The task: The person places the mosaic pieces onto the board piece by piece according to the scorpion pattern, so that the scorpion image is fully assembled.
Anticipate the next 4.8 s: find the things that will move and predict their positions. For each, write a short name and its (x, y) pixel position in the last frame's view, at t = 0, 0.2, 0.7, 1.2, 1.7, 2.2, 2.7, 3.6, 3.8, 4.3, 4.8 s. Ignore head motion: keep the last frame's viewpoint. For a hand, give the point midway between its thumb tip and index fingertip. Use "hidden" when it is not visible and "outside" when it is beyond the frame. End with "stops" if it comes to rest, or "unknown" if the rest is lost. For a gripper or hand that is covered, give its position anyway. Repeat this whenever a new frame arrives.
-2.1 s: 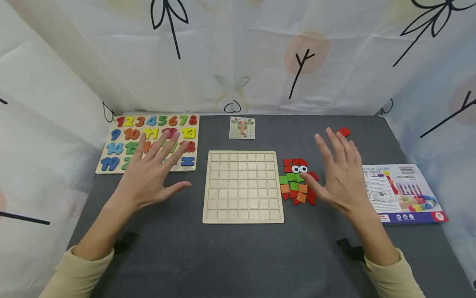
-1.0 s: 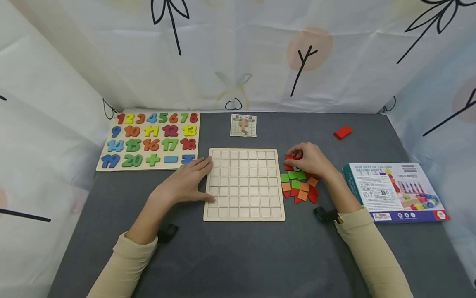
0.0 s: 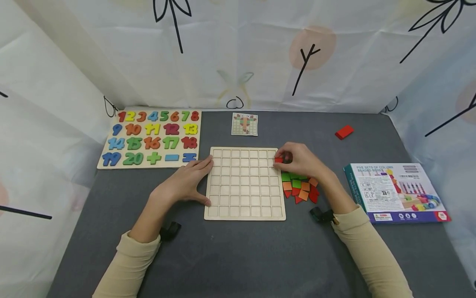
green square tile: (286, 177) (286, 177) (286, 177) (286, 177) (286, 177) (286, 177) (286, 176) (273, 166) (267, 163) stops
right hand: (275, 163) (271, 165) (268, 165) (274, 161) (286, 169) (287, 176) (285, 178) (273, 168) (267, 165) (262, 164) (276, 163)

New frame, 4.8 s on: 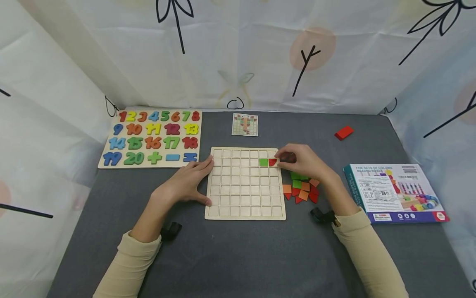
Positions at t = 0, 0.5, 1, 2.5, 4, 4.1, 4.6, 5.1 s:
red quarter-circle tile: hidden (298, 159) (298, 157) (290, 152) (263, 154) stops
right hand: (277, 163) (296, 160) (295, 159) (287, 155) (261, 155) (261, 154) (277, 155) (296, 167)

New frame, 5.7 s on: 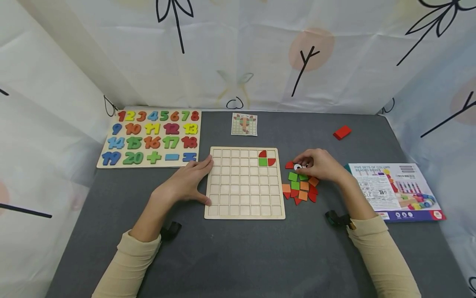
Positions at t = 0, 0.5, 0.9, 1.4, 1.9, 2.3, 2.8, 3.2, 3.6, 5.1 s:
round white eye tile: (297, 166) (299, 163) (296, 161) (281, 157) (266, 154) (258, 153) (254, 153) stops
right hand: (296, 168) (297, 165) (293, 163) (278, 160) (263, 155) (256, 155) (252, 156) (252, 155) (257, 155) (288, 167)

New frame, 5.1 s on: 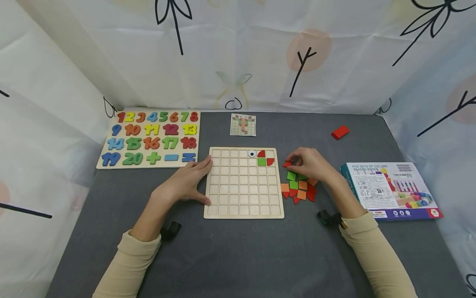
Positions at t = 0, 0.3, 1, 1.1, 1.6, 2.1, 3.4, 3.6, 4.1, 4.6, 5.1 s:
red quarter-circle tile: (287, 164) (285, 160) (262, 161) (258, 160) (254, 161) stops
orange square tile: (303, 185) (303, 185) (303, 185) (303, 185) (303, 185) (303, 185) (303, 185) (303, 185) (304, 186) (301, 183) (276, 174)
right hand: (286, 166) (284, 163) (260, 164) (258, 164) (252, 164) (250, 164) (296, 183) (298, 185) (301, 188) (297, 185) (273, 176)

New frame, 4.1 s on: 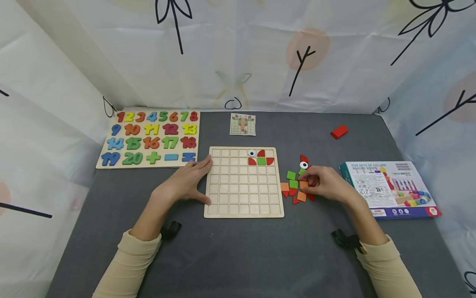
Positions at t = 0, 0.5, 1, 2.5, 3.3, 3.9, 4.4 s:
orange square tile: (303, 185) (300, 182) (276, 173) (243, 161) stops
right hand: (301, 187) (297, 184) (273, 176) (240, 162) (281, 164) (301, 158) (301, 158)

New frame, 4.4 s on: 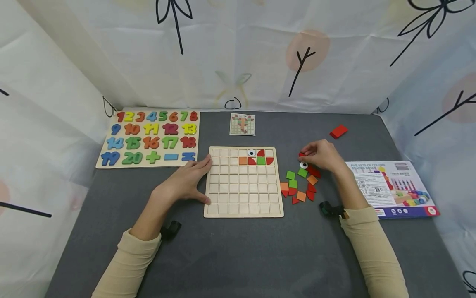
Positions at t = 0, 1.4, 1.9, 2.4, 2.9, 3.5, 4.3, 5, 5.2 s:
red quarter-circle tile: (302, 154) (262, 157) (239, 159) (234, 161) stops
right hand: (300, 158) (259, 160) (235, 161) (231, 162) (234, 161) (263, 166) (288, 175) (287, 175) (284, 171)

